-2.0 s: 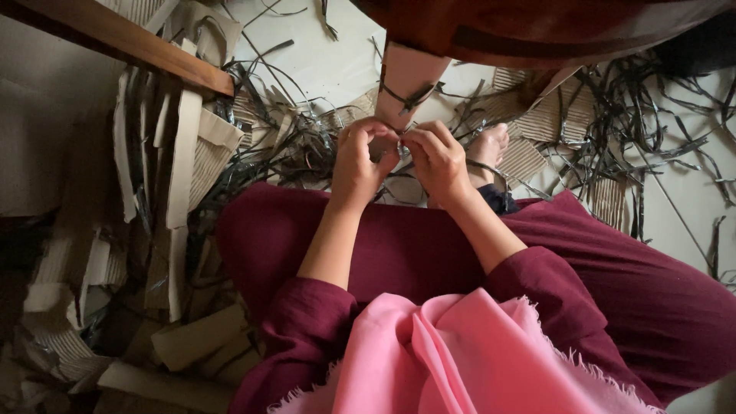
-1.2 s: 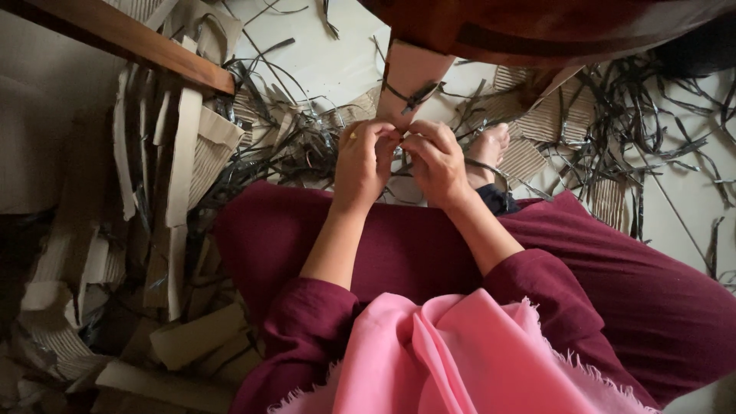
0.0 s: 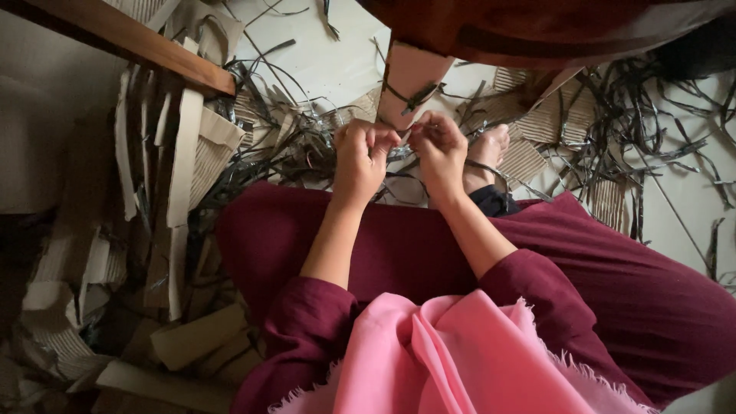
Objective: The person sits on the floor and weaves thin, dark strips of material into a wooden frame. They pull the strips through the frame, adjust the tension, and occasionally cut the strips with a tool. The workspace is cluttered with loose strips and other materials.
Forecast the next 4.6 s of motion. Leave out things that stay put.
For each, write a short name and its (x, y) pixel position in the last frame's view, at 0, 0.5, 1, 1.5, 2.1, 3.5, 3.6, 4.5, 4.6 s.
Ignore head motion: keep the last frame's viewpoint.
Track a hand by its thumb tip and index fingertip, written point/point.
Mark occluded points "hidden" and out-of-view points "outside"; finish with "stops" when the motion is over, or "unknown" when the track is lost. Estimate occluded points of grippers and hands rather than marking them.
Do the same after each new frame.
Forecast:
left hand: (396, 134)/(377, 144) (402, 143)/(379, 136) (389, 132)/(378, 125) (406, 132)/(390, 121) (396, 142)/(378, 123) (399, 142)/(370, 111) (399, 143)/(370, 109) (396, 150)/(369, 132) (396, 149)/(368, 130)
right hand: (412, 127)/(415, 127) (416, 144)/(407, 141) (409, 162)/(406, 147) (413, 124)/(407, 123) (412, 132)/(402, 128) (411, 139)/(407, 137) (411, 136)/(406, 135) (409, 142)/(403, 135) (409, 143)/(403, 137)

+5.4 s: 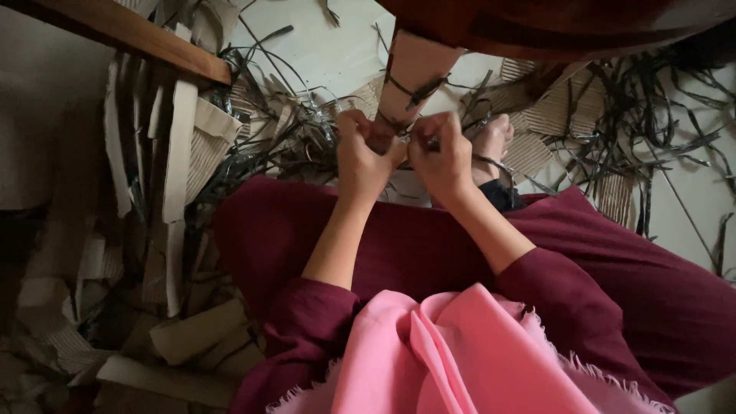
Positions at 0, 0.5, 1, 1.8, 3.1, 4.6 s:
thin black plastic strip: hidden hidden (394, 160) (405, 161) (449, 126) (405, 156)
left hand: (397, 140)/(373, 126) (390, 135)/(366, 123) (389, 178)/(392, 167) (399, 167)/(405, 158) (369, 162)/(359, 158) (366, 127)/(366, 106)
right hand: (419, 132)/(431, 132) (425, 122)/(437, 113) (408, 154)/(404, 147) (400, 168)/(402, 150) (552, 68)/(543, 77) (461, 122)/(462, 119)

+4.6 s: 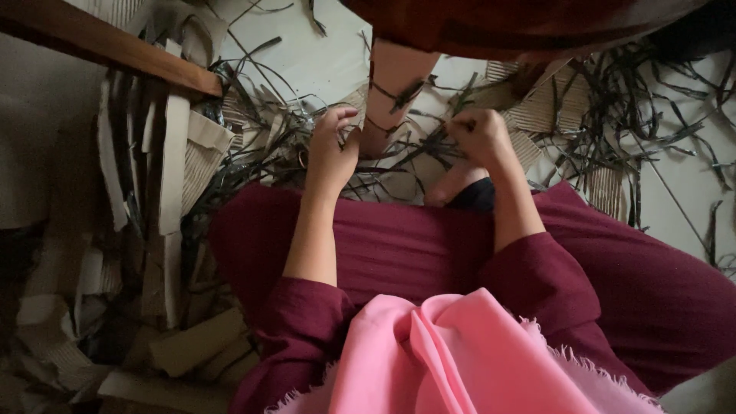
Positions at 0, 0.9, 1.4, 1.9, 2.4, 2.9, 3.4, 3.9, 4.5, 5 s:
thin black plastic strip: (397, 159) (375, 157) (376, 156) (372, 157) (378, 156) (384, 157) (386, 156) (391, 162) (400, 149) (400, 149)
left hand: (357, 132)/(355, 112) (309, 107)/(287, 94) (322, 113)/(303, 84) (331, 111)/(344, 118) (358, 153)/(361, 179) (375, 151)/(375, 162) (373, 180)/(372, 180) (377, 184)/(387, 161) (394, 153)/(399, 145) (401, 155)/(406, 154)
right hand: (450, 123)/(452, 120) (432, 102)/(441, 115) (426, 98)/(445, 112) (408, 111)/(415, 118) (401, 146)/(397, 138) (397, 150)/(394, 144) (396, 151)/(396, 152) (393, 165)/(401, 171) (406, 170)/(398, 168) (407, 156)/(404, 158)

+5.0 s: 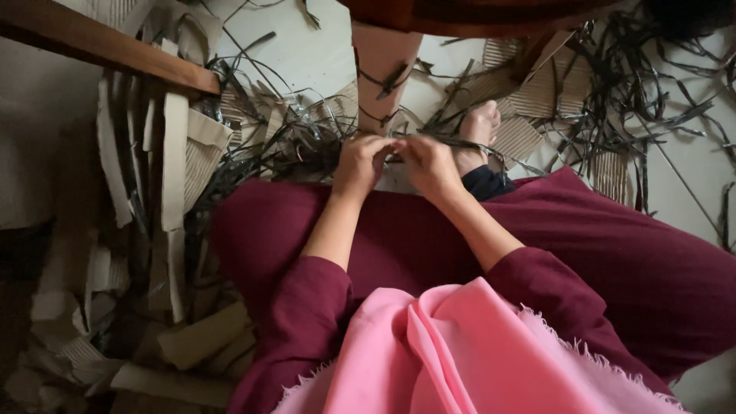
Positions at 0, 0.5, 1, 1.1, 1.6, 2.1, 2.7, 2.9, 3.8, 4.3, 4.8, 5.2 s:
thin black plastic strip: (394, 139) (380, 143) (380, 147) (380, 151) (379, 152) (379, 142) (391, 132) (395, 132) (397, 136) (392, 140) stops
left hand: (395, 145)/(400, 144) (380, 134)/(375, 147) (365, 130)/(363, 133) (364, 143)/(364, 154) (355, 152)/(357, 151) (346, 151)/(340, 152) (390, 137)/(385, 137) (389, 139)/(382, 136) (399, 136)/(391, 136) (395, 143)/(388, 138) stops
right hand: (402, 146)/(399, 148) (389, 152)/(381, 153) (390, 158)/(386, 157) (387, 155)/(385, 154) (394, 149)/(390, 149) (404, 109)/(399, 115) (403, 120)/(402, 118) (409, 128)/(409, 126) (396, 141)/(396, 126) (399, 142)/(397, 138) (391, 138)/(393, 131) (388, 138)/(394, 129)

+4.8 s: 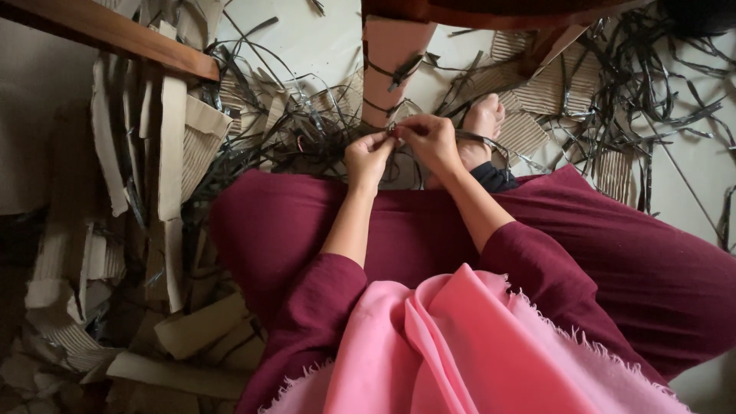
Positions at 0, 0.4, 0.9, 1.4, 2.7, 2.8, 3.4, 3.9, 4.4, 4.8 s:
thin black plastic strip: (393, 131) (393, 131) (396, 130) (391, 134) (391, 132) (396, 136) (408, 149) (410, 145) (425, 130) (410, 126)
left hand: (398, 136)/(394, 130) (397, 138)/(392, 132) (394, 136)/(390, 128) (395, 137)/(392, 129) (384, 143)/(379, 148) (387, 151)/(382, 148) (401, 183)/(406, 178) (405, 180)/(407, 173) (431, 153)/(425, 148) (415, 144)/(407, 132)
right hand: (397, 130)/(399, 123) (394, 130)/(400, 120) (406, 122)/(400, 114) (393, 132)/(393, 130) (402, 109)/(403, 108) (418, 104)/(418, 98) (415, 142)/(425, 142) (413, 111)/(410, 120) (440, 116)/(436, 113) (414, 140)/(413, 131)

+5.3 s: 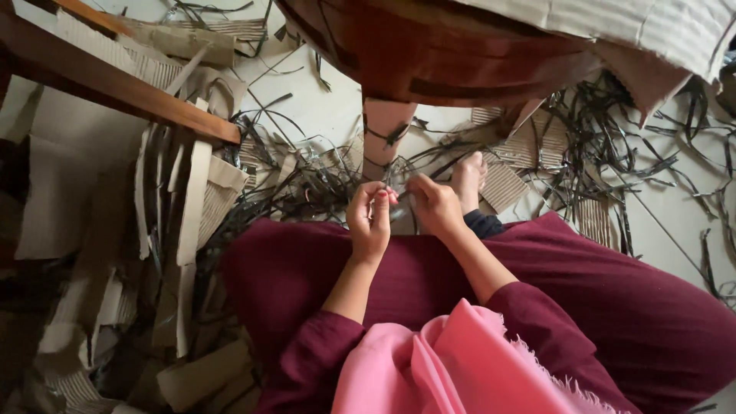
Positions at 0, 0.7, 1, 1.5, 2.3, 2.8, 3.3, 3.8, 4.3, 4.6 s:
wooden chair with cardboard-wrapped legs: (460, 55) (460, 55) (460, 55) (454, 40) (469, 47) (516, 15) (520, 0) outside (494, 10) (498, 2)
small corrugated cardboard piece: (348, 159) (348, 159) (348, 159) (348, 159) (348, 159) (348, 159) (364, 146) (346, 183) (354, 206) (353, 200)
left hand: (381, 190)/(389, 193) (391, 190)/(393, 188) (392, 207)/(392, 203) (394, 176)/(365, 152) (403, 174)/(378, 153) (426, 158)/(399, 133) (417, 182)/(404, 153) (386, 223)/(374, 197) (372, 241)/(372, 237) (375, 242)/(368, 228)
right hand: (409, 189)/(407, 186) (453, 164)/(454, 175) (405, 187)/(411, 184) (385, 188)/(394, 163) (388, 187)/(396, 180) (404, 173)/(407, 165) (414, 148)/(429, 153) (403, 151)/(423, 142) (397, 147)/(419, 140) (393, 145)/(413, 137)

